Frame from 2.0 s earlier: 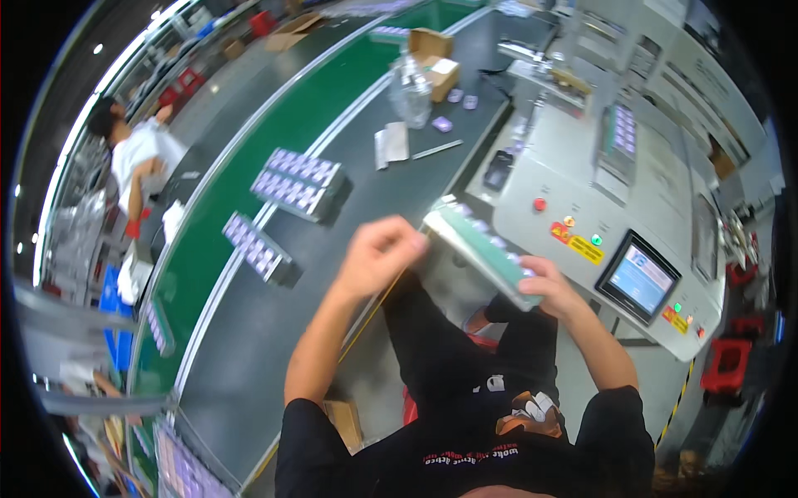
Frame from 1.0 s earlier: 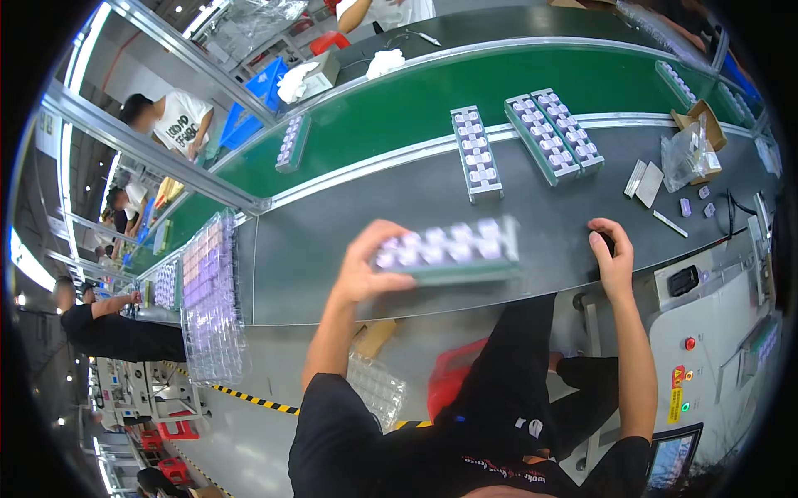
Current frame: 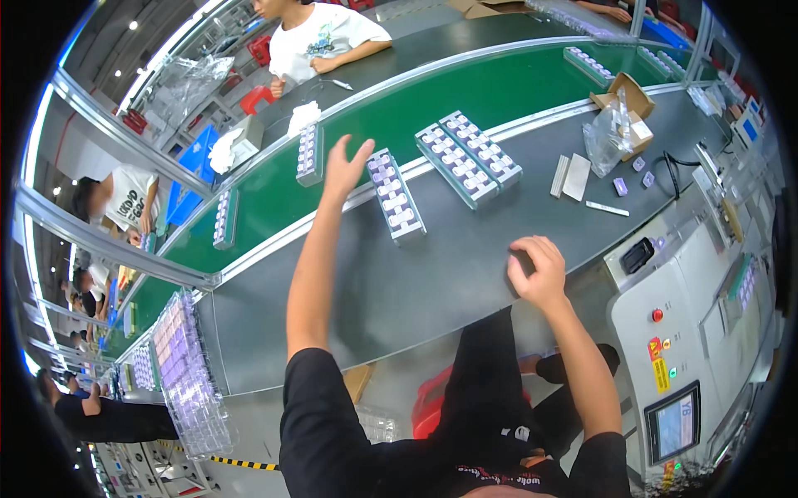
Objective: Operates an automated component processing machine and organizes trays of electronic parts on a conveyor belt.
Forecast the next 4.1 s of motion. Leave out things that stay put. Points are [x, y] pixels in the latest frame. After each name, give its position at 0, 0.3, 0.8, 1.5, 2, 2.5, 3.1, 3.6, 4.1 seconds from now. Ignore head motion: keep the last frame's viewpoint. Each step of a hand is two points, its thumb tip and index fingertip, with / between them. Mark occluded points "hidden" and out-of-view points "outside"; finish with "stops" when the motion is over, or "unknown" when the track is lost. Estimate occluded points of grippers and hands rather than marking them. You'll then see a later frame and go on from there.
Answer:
green tray of purple parts: [395, 195] [426, 224] [462, 261] [528, 314] [738, 411] [738, 414] hidden hidden hidden
left hand: [369, 145]/[347, 138] [380, 177]/[392, 174] [431, 244]/[429, 213] [408, 234]/[409, 211] [396, 225]/[399, 212] [378, 222]/[384, 214] [386, 222]/[390, 216] [392, 232]/[393, 220] [398, 214]/[402, 214]
right hand: [516, 261]/[519, 250] [493, 264]/[505, 238] [466, 286]/[485, 266] [513, 316]/[513, 304] [732, 413]/[730, 424] [733, 413]/[733, 425] unknown

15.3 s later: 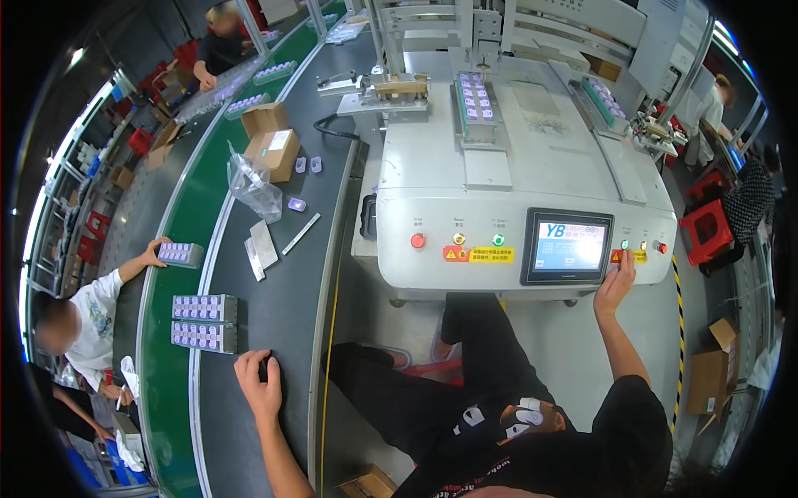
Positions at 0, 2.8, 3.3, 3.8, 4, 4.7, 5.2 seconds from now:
green tray of purple parts: [475, 103] [475, 103] [475, 103] [475, 103] [475, 103] [477, 138] [435, 205]

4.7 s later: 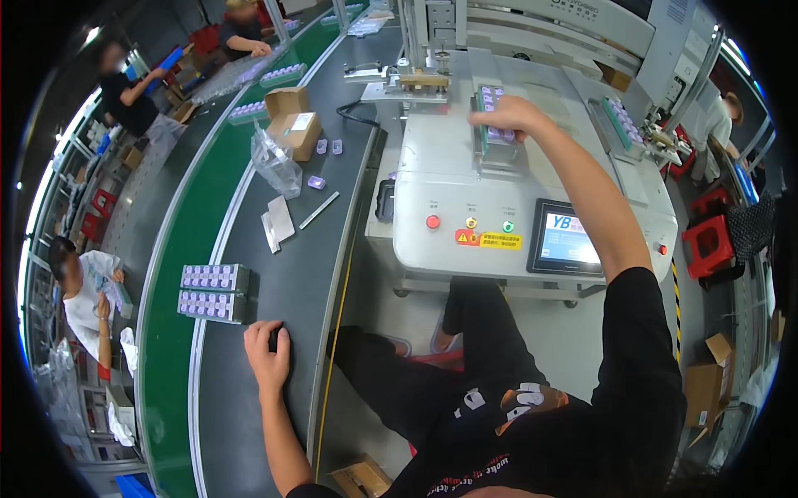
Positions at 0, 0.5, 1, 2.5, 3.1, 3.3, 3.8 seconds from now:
green tray of purple parts: [496, 121] [476, 162] [280, 382] [153, 407] stops
green tray of purple parts: [209, 306] [209, 306] hidden [228, 296] [262, 319] [281, 326] [475, 189]
left hand: [281, 335]/[277, 328] [287, 329]/[282, 323] [304, 394]/[275, 367] [176, 305]/[187, 302] [216, 345]/[222, 336] [226, 337]/[233, 327] [236, 338]/[246, 331]
right hand: [478, 121]/[501, 129] [490, 180]/[495, 154] [318, 366]/[289, 357] [304, 336]/[288, 310] [300, 329]/[279, 295] [298, 348]/[290, 317] [480, 209]/[477, 195]

